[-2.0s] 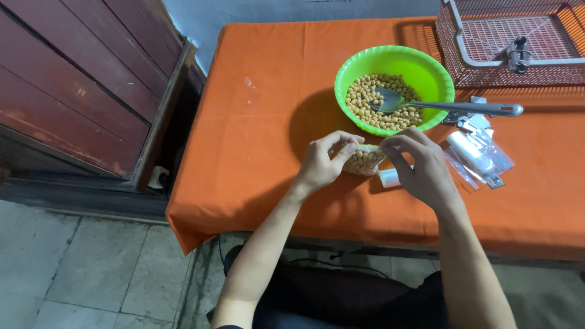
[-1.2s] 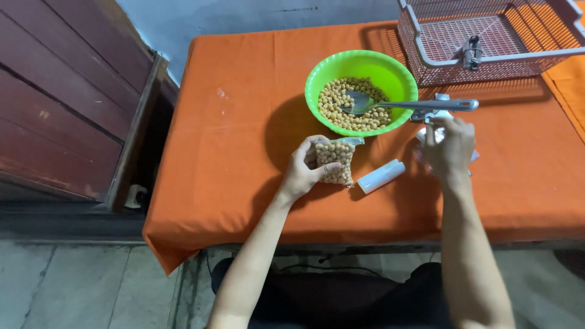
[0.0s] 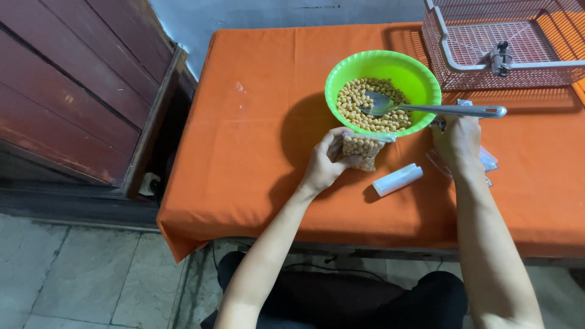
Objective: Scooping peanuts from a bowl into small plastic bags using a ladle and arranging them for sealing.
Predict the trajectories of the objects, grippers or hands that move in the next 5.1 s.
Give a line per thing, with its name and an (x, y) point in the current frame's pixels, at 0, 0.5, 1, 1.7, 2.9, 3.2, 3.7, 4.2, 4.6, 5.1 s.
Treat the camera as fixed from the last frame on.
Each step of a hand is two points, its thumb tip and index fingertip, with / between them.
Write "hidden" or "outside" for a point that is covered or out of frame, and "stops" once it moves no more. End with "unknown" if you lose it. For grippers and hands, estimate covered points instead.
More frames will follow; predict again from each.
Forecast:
small dark printed sticker label: hidden hidden (420, 156) (378, 177) (371, 171) (356, 166) (357, 155) (370, 163) (362, 159) (400, 152)
small square sticker label: hidden hidden hidden (385, 179) (393, 182) (417, 160) hidden hidden hidden hidden
left hand: (361, 159)/(352, 133) (361, 162)/(352, 128) (330, 149)/(326, 141) (379, 180)/(382, 171) (370, 176)/(373, 176) (361, 169)/(360, 162) (358, 156)/(361, 147) (346, 155)/(354, 147) (351, 162)/(341, 124) (358, 152)/(343, 129)
right hand: (438, 125)/(438, 121) (445, 116)/(446, 122) (433, 158)/(429, 156) (384, 179)/(386, 175) (392, 183)/(398, 182) (417, 165)/(419, 160) (418, 151)/(415, 142) (378, 165)/(375, 160) (369, 160)/(372, 156) (402, 155)/(406, 151)

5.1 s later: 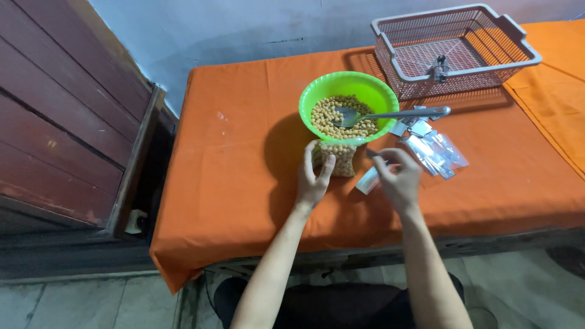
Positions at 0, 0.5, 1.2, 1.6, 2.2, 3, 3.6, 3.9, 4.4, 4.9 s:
small dark printed sticker label: (371, 154) (385, 151) hidden hidden (388, 152) (350, 170) (344, 169) (341, 171) stops
left hand: (335, 157)/(319, 139) (325, 146)/(328, 141) (328, 150)/(321, 139) (330, 148)/(329, 145) (330, 148)/(329, 141) (318, 153)/(314, 150) (342, 169)/(342, 162) (341, 171)/(342, 165) (343, 172)/(342, 165) (339, 168)/(338, 164)
right hand: (373, 155)/(376, 152) (392, 150)/(395, 145) (358, 141)/(367, 129) (354, 146)/(356, 139) (393, 155)/(398, 146) (355, 170)/(357, 162) (354, 170)/(346, 166) (349, 172)/(342, 169) (345, 173)/(342, 168) (343, 172)/(339, 168)

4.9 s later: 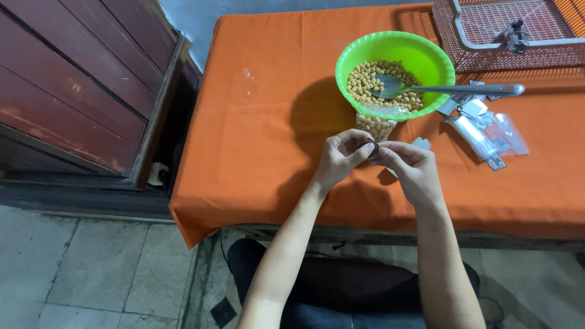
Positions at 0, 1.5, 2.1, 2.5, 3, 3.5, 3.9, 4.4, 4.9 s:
right hand: (379, 150)/(374, 145) (376, 153)/(370, 149) (378, 154)/(374, 149) (380, 152)/(379, 146) (382, 148)/(379, 145) (389, 145)/(384, 142) (394, 145)/(400, 135) (383, 151)/(391, 135) (375, 148)/(391, 138)

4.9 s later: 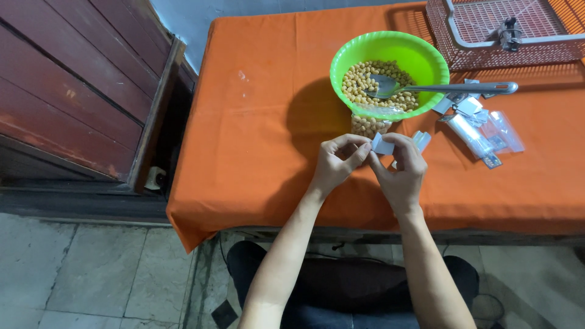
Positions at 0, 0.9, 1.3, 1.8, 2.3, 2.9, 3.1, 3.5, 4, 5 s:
small dark printed sticker label: (376, 142) (367, 135) (367, 137) (366, 140) stops
white square sticker backing: (386, 147) (476, 182) stops
roll of clear plastic bags: (418, 143) (418, 143) (418, 143) (418, 143) (408, 142) (402, 140) (405, 141) (406, 154) (407, 160) (407, 160)
left hand: (370, 146)/(372, 142) (361, 141)/(362, 141) (362, 139)/(364, 139) (365, 143)/(362, 137) (347, 141)/(343, 117) (351, 144)/(349, 120) (350, 144)/(347, 120) (347, 143)/(348, 120) (351, 142)/(350, 120) (368, 139)/(354, 122)
right hand: (370, 148)/(385, 137) (467, 176)/(465, 169) (361, 143)/(370, 139) (375, 143)/(376, 141) (371, 150)/(372, 148) (368, 150)/(369, 148) (376, 149)/(377, 145) (376, 150)/(374, 148) (372, 148)/(372, 148) (373, 143)/(383, 145)

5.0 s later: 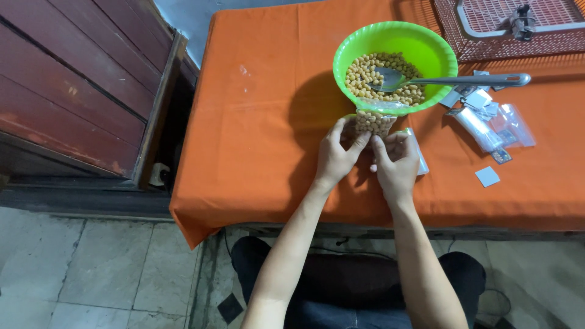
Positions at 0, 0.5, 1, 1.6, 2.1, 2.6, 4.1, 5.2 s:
small clear bag of peanuts: (374, 124) (372, 126) (371, 130) (371, 132) (371, 136) (371, 140) (374, 140) (486, 4)
small dark printed sticker label: (371, 138) (369, 140) (368, 141) (367, 145) (367, 152) hidden hidden hidden
left hand: (371, 134)/(357, 117) (375, 143)/(356, 113) (361, 124)/(349, 105) (364, 106)/(362, 109) (361, 117)/(357, 111) (360, 131)/(361, 125) (350, 125)/(358, 122) (357, 141)/(353, 137)
right hand: (377, 137)/(387, 140) (387, 134)/(402, 126) (385, 111)/(379, 99) (392, 114)/(388, 102) (395, 124)/(388, 118) (391, 131)/(384, 120) (373, 151)/(372, 122) (501, 8)/(478, 5)

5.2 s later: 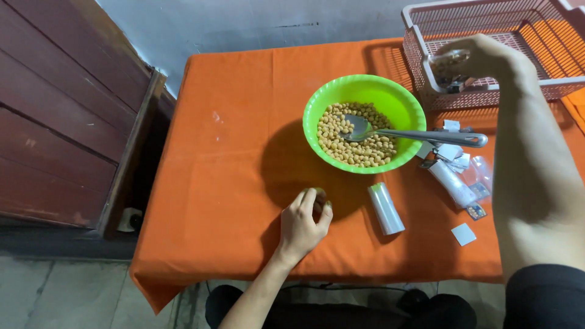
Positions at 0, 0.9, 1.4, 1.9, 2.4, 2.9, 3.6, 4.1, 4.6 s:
small clear bag of peanuts: (448, 68) (452, 72) (450, 80) (453, 80) (456, 83) (456, 82) (451, 82) (457, 83) (457, 83)
right hand: (461, 74)/(440, 68) (455, 56)/(477, 62) (430, 71)/(469, 75) (450, 71)/(468, 73) (445, 79)/(490, 69) (445, 78)/(444, 83) (440, 82)/(453, 83) (446, 82)/(462, 56) (495, 85)/(500, 101)

